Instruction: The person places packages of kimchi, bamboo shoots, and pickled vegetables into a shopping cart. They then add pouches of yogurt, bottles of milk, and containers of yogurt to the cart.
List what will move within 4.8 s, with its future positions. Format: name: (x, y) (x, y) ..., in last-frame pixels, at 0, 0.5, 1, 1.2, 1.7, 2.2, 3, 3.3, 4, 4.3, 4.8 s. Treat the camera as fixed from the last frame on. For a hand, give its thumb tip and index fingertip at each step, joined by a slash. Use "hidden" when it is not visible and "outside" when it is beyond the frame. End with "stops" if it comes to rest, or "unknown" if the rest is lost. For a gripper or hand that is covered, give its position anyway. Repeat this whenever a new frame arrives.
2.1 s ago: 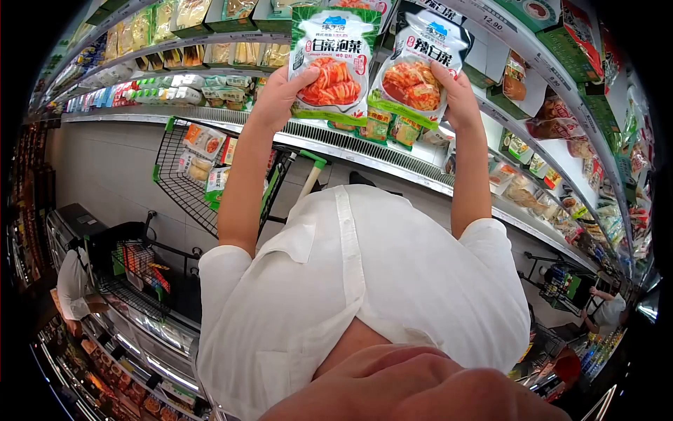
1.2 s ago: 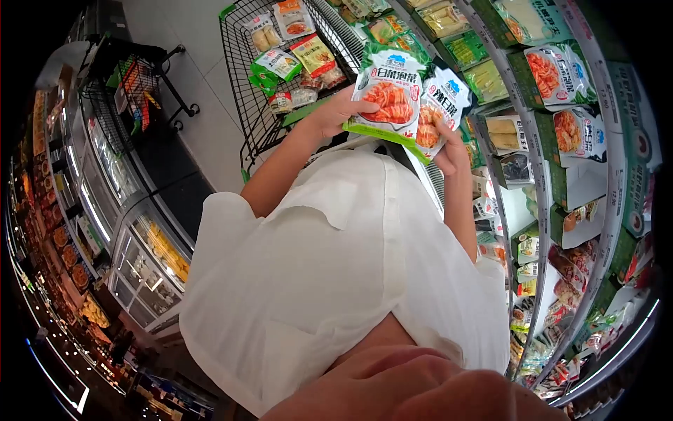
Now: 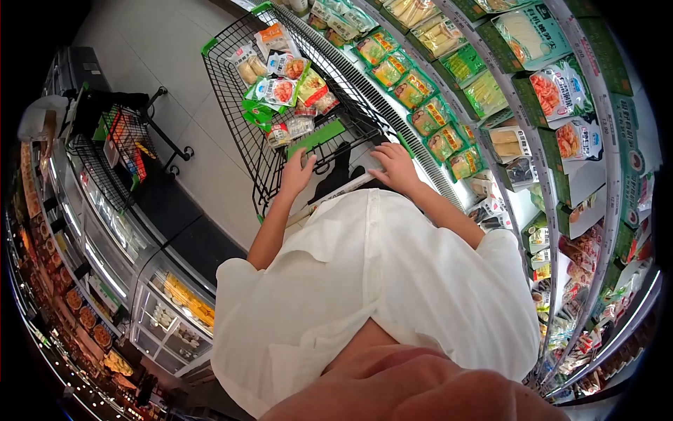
shopping cart with green trim: (294, 111) (302, 114) (290, 106) (279, 98) (238, 68) (218, 47) (218, 39) stops
left hand: (312, 157)/(305, 148) (322, 164)/(318, 153) (311, 147)/(306, 139) (304, 140)/(298, 134) (266, 103)/(263, 104) (237, 76)/(236, 79) (231, 66)/(229, 66) (232, 67)/(229, 67) (259, 39)/(261, 29) (395, 29)/(399, 23) (440, 47)/(432, 41)
right hand: (371, 170)/(373, 153) (370, 177)/(376, 150) (358, 164)/(363, 136) (350, 154)/(355, 126) (308, 110)/(315, 83) (271, 80)/(282, 56) (264, 69)/(275, 47) (266, 70)/(276, 48) (464, 76)/(474, 84) (469, 90)/(478, 104) (464, 90)/(478, 101)

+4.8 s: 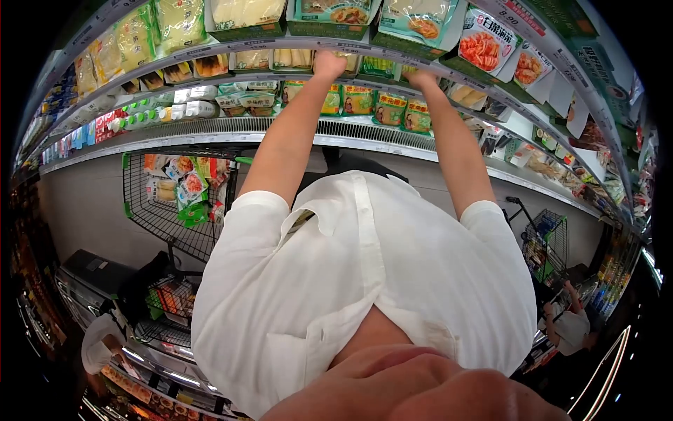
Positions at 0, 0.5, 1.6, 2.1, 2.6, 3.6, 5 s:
shopping cart with green trim: (181, 197) (181, 197) (181, 197) (181, 197) (181, 197) (181, 197) (163, 209)
light green pack of thin bamboo shoots: (416, 72) hidden (427, 112) (348, 98) (230, 152) (207, 178) (164, 164)
clear pack of thick bamboo shoots: (342, 63) (342, 61) (343, 63) (289, 108) (204, 191) (197, 215) (146, 187)
left hand: (348, 59)/(335, 57) (350, 61)/(340, 47) (353, 41)/(341, 33) (274, 108)/(282, 106) (186, 224)/(188, 205) (184, 234)/(186, 230) (189, 235)/(192, 228)
right hand: (399, 73)/(416, 68) (400, 72)/(416, 61) (426, 121)/(421, 111) (350, 106)/(346, 102) (214, 181)/(216, 173) (194, 201)/(194, 194) (213, 219)/(204, 194)

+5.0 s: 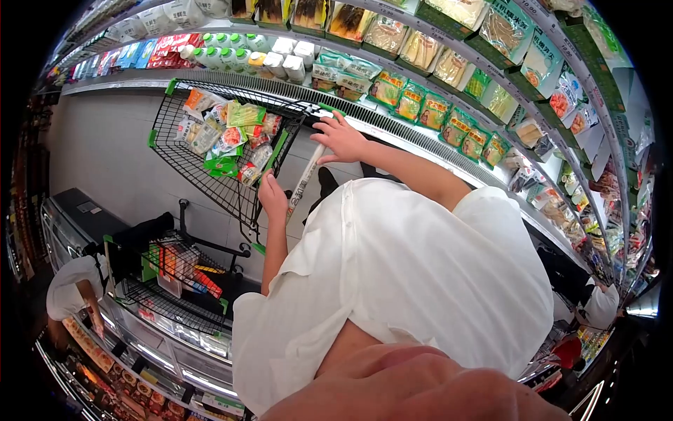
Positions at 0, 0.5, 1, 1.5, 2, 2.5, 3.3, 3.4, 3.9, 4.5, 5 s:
shopping cart with green trim: (229, 145) (213, 139) (207, 127) stops
green-edged pack of pale shredded bamboo: (386, 34) (386, 34) (386, 34) (409, 54) (404, 57) (386, 50) (384, 54) (384, 51) (338, 82) (219, 149) (212, 198)
green-edged pack of yellow bamboo spears: (420, 49) (420, 49) (420, 49) (445, 73) (446, 75) (417, 61) (421, 64) (427, 65) (390, 83) (246, 114) (232, 139)
left hand: (271, 175)/(272, 170) (256, 163)/(251, 158) (324, 96)/(322, 86) (395, 39)/(387, 30) (401, 32)/(393, 23) (395, 28)/(389, 20) (398, 35)/(394, 28) (392, 34)/(386, 31) (329, 75)/(336, 73) (199, 170)/(200, 148) (198, 211)/(200, 201)
right hand: (319, 163)/(315, 136) (300, 146)/(297, 130) (418, 64)/(420, 65) (412, 55)/(413, 61) (413, 54)/(424, 48) (414, 46)/(423, 43) (427, 52)/(432, 52) (438, 57)/(434, 58) (389, 87)/(382, 85) (242, 129)/(245, 124) (226, 138)/(230, 139)

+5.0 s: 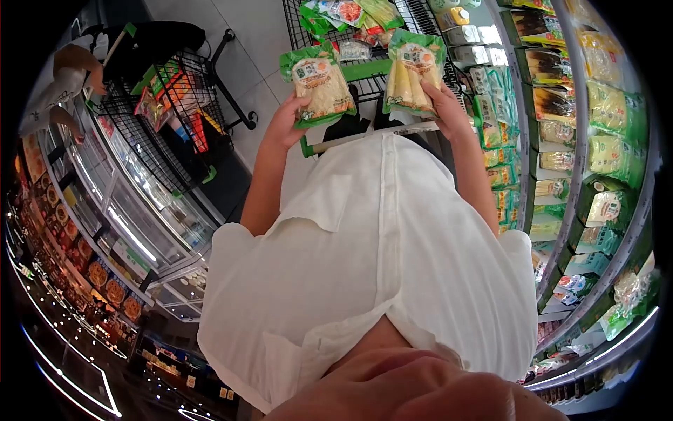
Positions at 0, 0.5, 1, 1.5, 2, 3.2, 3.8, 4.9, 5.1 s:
shopping cart with green trim: (363, 47) (363, 47) (383, 25) (379, 20) (368, 16) (352, 4) (340, 8) stops
green-edged pack of pale shredded bamboo: (318, 84) (331, 42) (325, 23) stops
green-edged pack of yellow bamboo spears: (413, 74) (378, 35) (379, 28) stops
white and green pickled cabbage bag: (488, 113) (488, 113) (488, 113) (488, 113) (488, 113) (488, 113) (488, 113) (493, 141) (501, 151)
green and yellow pickled cabbage bag: (501, 145) (501, 145) (501, 145) (501, 145) (501, 145) (501, 145) (501, 145) (497, 151) (498, 164)
left hand: (309, 97)/(311, 83) (337, 49)/(340, 44) (373, 72)/(371, 64) (394, 90)/(394, 83) (397, 89)/(393, 77) (387, 81)/(382, 69) (484, 146)/(488, 131) (486, 133)/(480, 128) (489, 139)/(483, 137)
right hand: (424, 80)/(417, 76) (382, 49)/(387, 42) (453, 116)/(462, 107) (441, 117)/(459, 102) (438, 109)/(457, 96) (424, 103)/(440, 88) (459, 160)/(459, 158) (503, 155)/(498, 157) (493, 163)/(491, 163)

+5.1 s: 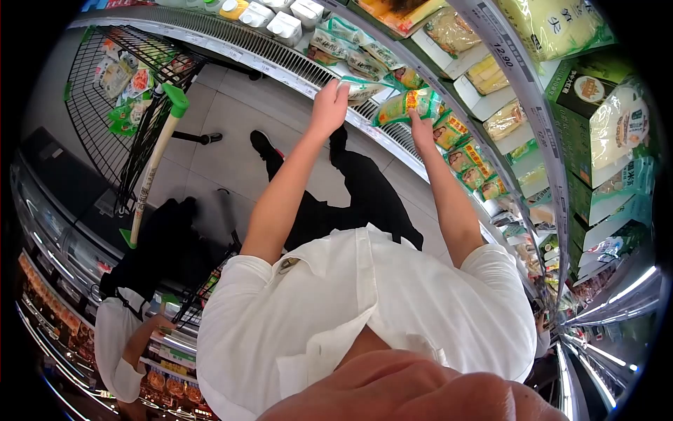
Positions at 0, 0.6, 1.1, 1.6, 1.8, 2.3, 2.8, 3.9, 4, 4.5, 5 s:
shopping cart with green trim: (124, 105) (124, 105) (124, 105) (124, 105) (124, 105) (95, 111) (87, 122) (81, 98) (73, 98) stops
white and green pickled cabbage bag: (359, 91) (193, 188) (113, 168) (134, 132) (140, 117) (114, 75) stops
green and yellow pickled cabbage bag: (408, 107) (280, 142) (153, 98) (165, 78) (173, 70) (139, 50) stops
left hand: (349, 86)/(344, 92) (144, 232)/(154, 217) (78, 235)/(78, 220) (95, 160)/(105, 155) (102, 138)/(113, 135) (110, 155)/(121, 151) (112, 174)/(119, 164) (83, 118)/(84, 111) (65, 103)/(69, 89) unknown
right hand: (410, 111)/(412, 112) (304, 154)/(300, 133) (102, 149)/(104, 140) (117, 99)/(127, 95) (130, 92)/(142, 89) (116, 120)/(130, 106) (123, 155)/(134, 143) (82, 118)/(93, 114) (110, 46)/(125, 36) unknown

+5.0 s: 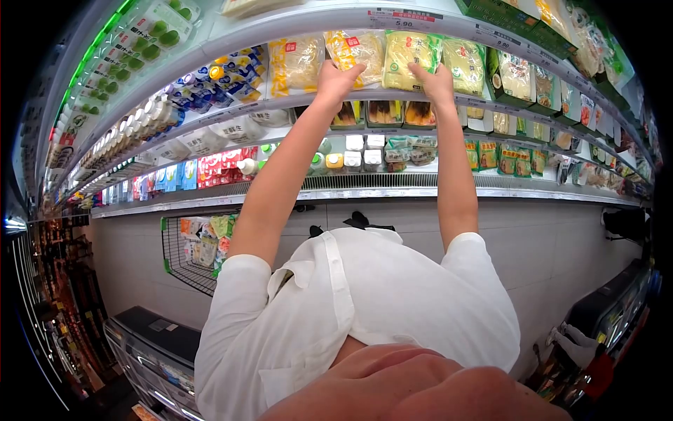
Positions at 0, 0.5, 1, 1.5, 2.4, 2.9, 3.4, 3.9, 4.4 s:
shopping cart with green trim: (200, 249) (200, 249) (200, 249) (200, 249) (200, 249) (200, 249) (145, 268) (168, 287) (170, 282)
yellow and clear bamboo strips pouch: (354, 58) (323, 85) (276, 224) (245, 275) (247, 275) (210, 254) stops
green and yellow bamboo tips pouch: (411, 61) (408, 89) (308, 202) (250, 223) (257, 234) (216, 228) stops
left hand: (364, 67)/(350, 64) (329, 93)/(331, 90) (248, 242)/(259, 235) (215, 298)/(221, 291) (226, 295)/(226, 290) (215, 272)/(212, 271) (233, 265)/(236, 260) (228, 266)/(229, 267) (227, 268)/(225, 264)
right hand: (410, 65)/(419, 68) (417, 97)/(417, 86) (294, 210)/(287, 207) (221, 240)/(223, 237) (219, 253)/(224, 252) (212, 245)/(214, 240) (251, 259)/(241, 235) stops

